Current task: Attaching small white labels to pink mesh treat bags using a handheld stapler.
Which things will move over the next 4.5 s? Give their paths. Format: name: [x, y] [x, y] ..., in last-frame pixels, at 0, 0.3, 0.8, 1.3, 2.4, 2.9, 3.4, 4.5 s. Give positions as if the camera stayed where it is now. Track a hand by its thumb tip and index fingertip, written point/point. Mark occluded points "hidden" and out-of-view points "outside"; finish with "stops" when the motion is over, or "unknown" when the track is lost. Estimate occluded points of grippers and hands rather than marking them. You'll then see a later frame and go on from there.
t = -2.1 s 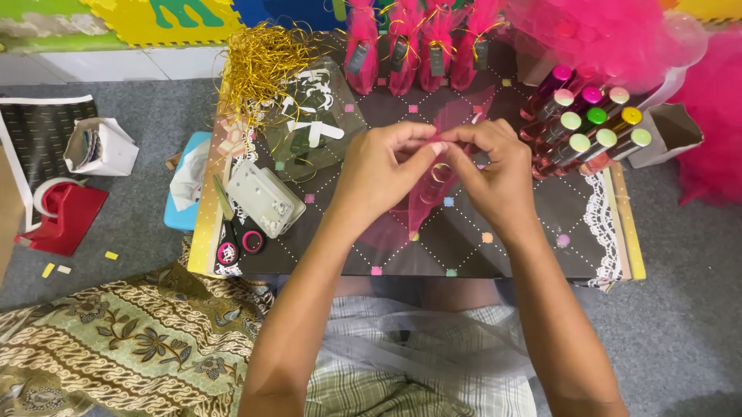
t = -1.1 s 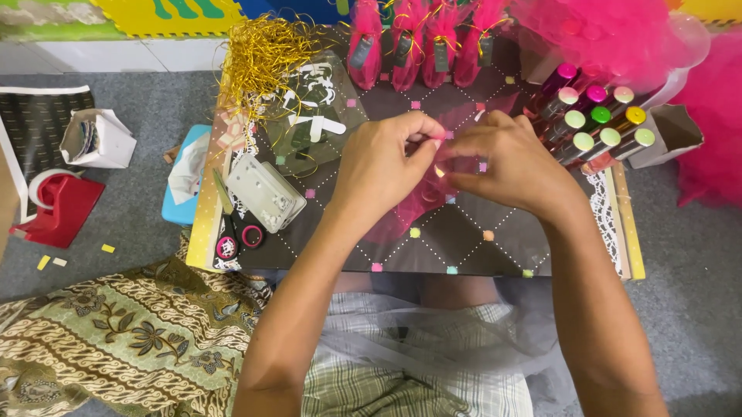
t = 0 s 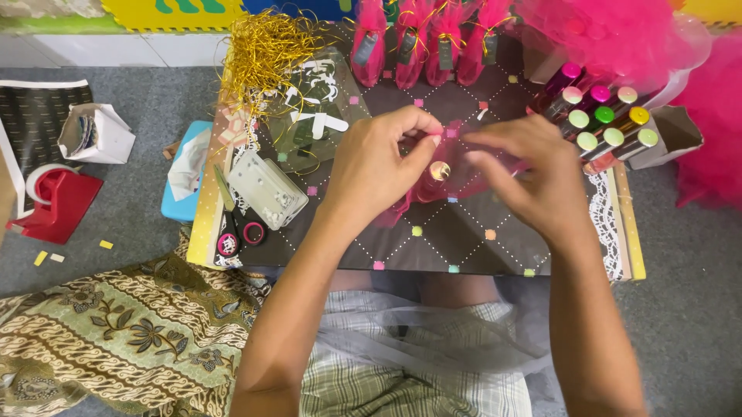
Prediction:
pink tulle mesh wrap: [448, 168] [457, 164] [455, 167] [459, 164] [462, 164] [453, 171] [427, 172] [445, 163]
left hand: [429, 146]/[436, 138] [431, 148]/[435, 138] [436, 151]/[440, 142] [446, 151]/[449, 141] [451, 153]/[455, 145] [450, 149]/[457, 115] [416, 198]/[392, 160] [435, 181]/[431, 132]
right hand: [468, 158]/[466, 141] [502, 198]/[511, 203] [455, 184]/[467, 179] [441, 196]/[460, 152] [440, 179]/[457, 136] [449, 170]/[448, 175] [449, 174]/[450, 164] [450, 169]/[448, 161]

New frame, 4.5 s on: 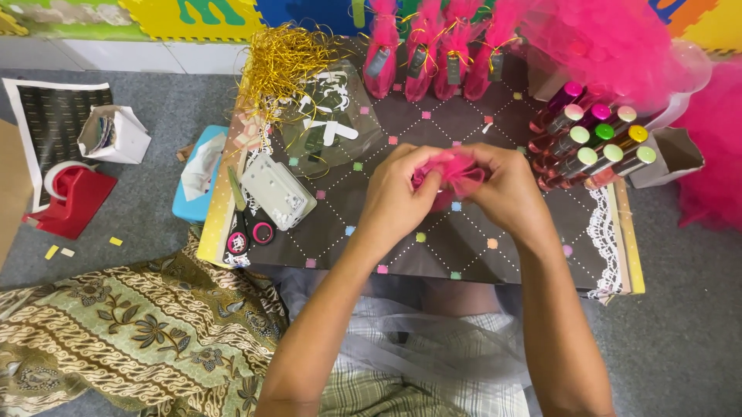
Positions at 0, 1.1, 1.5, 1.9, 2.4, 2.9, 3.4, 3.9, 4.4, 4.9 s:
pink tulle mesh wrap: [451, 175] [457, 171] [462, 175] [451, 178] [458, 180] [456, 187] [451, 175] [447, 178] [417, 211] [359, 215]
left hand: [441, 191]/[439, 144] [440, 175]/[441, 161] [450, 176]/[450, 165] [429, 206]/[419, 147] [452, 206]/[454, 168] [449, 201]/[456, 179] [460, 205]/[458, 175] [450, 197]/[459, 174] [419, 221]/[433, 203] [355, 223]/[374, 219]
right hand: [455, 181]/[454, 172] [459, 188]/[454, 172] [458, 191]/[449, 177] [450, 199]/[446, 192] [455, 196]/[448, 186] [453, 193]/[444, 184] [449, 189]/[447, 177] [439, 205]/[444, 168] [409, 155]/[411, 154] [346, 144]/[340, 139]

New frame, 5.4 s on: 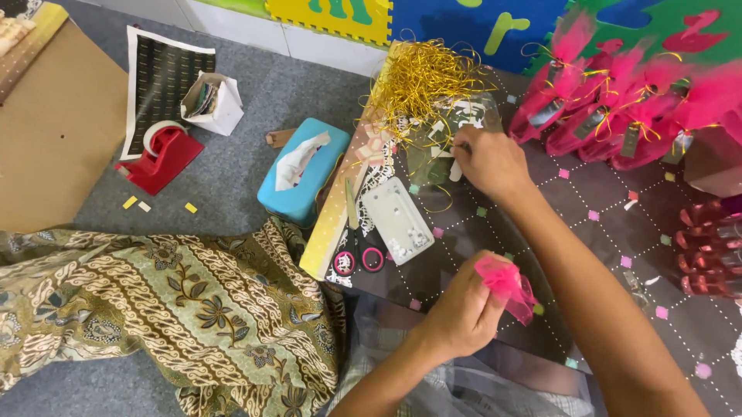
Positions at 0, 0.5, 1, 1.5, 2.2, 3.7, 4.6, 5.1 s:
pink tulle mesh wrap: [506, 284] [508, 285] [523, 281] [608, 286] [618, 263] [594, 256] [604, 270] [586, 250]
single gold string: hidden [552, 35] [622, 179] [608, 256] [629, 254] [619, 261] [622, 256] [611, 288]
left hand: [511, 289]/[517, 280] [514, 292]/[518, 279] [530, 289]/[537, 290] [615, 292]/[614, 276] [621, 278]/[624, 277] [589, 271]/[605, 263] [592, 283]/[575, 273] [580, 262]/[560, 252]
right hand: [461, 150]/[462, 146] [601, 34]/[583, 45] [640, 187]/[638, 176] [623, 264]/[620, 265] [662, 257]/[627, 235] [637, 262]/[630, 262] [608, 251]/[597, 254] [614, 257]/[607, 259]

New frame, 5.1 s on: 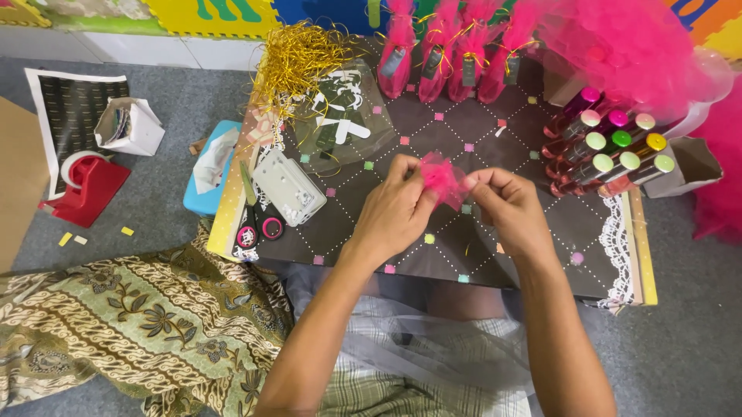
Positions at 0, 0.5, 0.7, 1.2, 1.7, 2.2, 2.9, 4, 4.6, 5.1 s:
pink tulle mesh wrap: [442, 181] [447, 181] [443, 179] [439, 179] [441, 168] stops
single gold string: [471, 208] [463, 210] [469, 218] [460, 185] [441, 195] [435, 195] [433, 194] [410, 220] [427, 199] [432, 197]
right hand: [469, 182]/[466, 185] [456, 169]/[451, 166] [454, 180]/[451, 178] [455, 187]/[453, 184] [439, 196]/[456, 211] [435, 194]/[435, 188] [439, 197]/[435, 194] [431, 202]/[432, 198] [436, 185]/[446, 180] [439, 193]/[435, 196]

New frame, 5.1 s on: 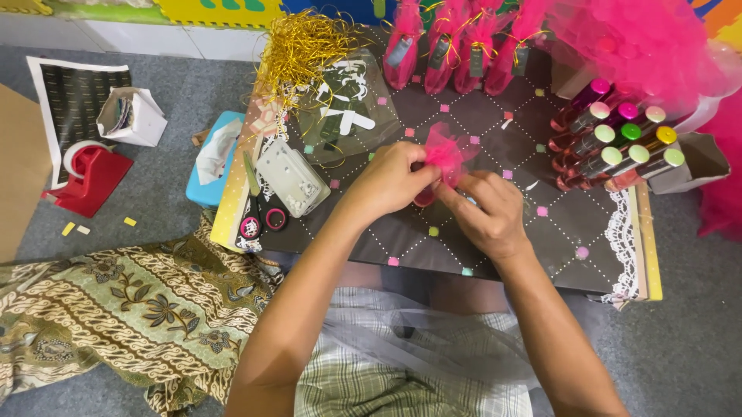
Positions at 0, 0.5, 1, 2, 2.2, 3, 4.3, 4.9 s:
single gold string: [436, 189] [423, 205] [418, 219] [441, 180] [441, 179] [423, 170] [417, 171] [424, 167]
left hand: [436, 173]/[430, 180] [436, 171]/[426, 180] [437, 172]/[429, 177] [435, 167]/[433, 174] [437, 167]/[435, 174] [414, 158]/[420, 171] [423, 174]/[420, 171] [429, 172]/[424, 170]
right hand: [444, 185]/[440, 187] [429, 198]/[421, 196] [439, 189]/[454, 185] [447, 175]/[439, 177] [448, 174]/[437, 175] [433, 177]/[428, 177] [437, 174]/[433, 179] [437, 174]/[434, 178]

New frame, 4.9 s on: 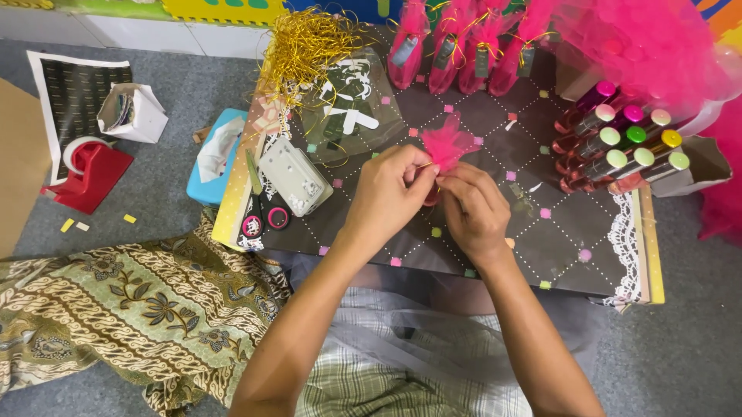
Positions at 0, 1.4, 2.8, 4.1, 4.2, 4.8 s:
single gold string: [429, 167] [432, 177] [414, 184] [456, 190] stops
left hand: [434, 172]/[429, 169] [427, 185]/[438, 180] [422, 187]/[425, 180] [431, 182]/[438, 178] stops

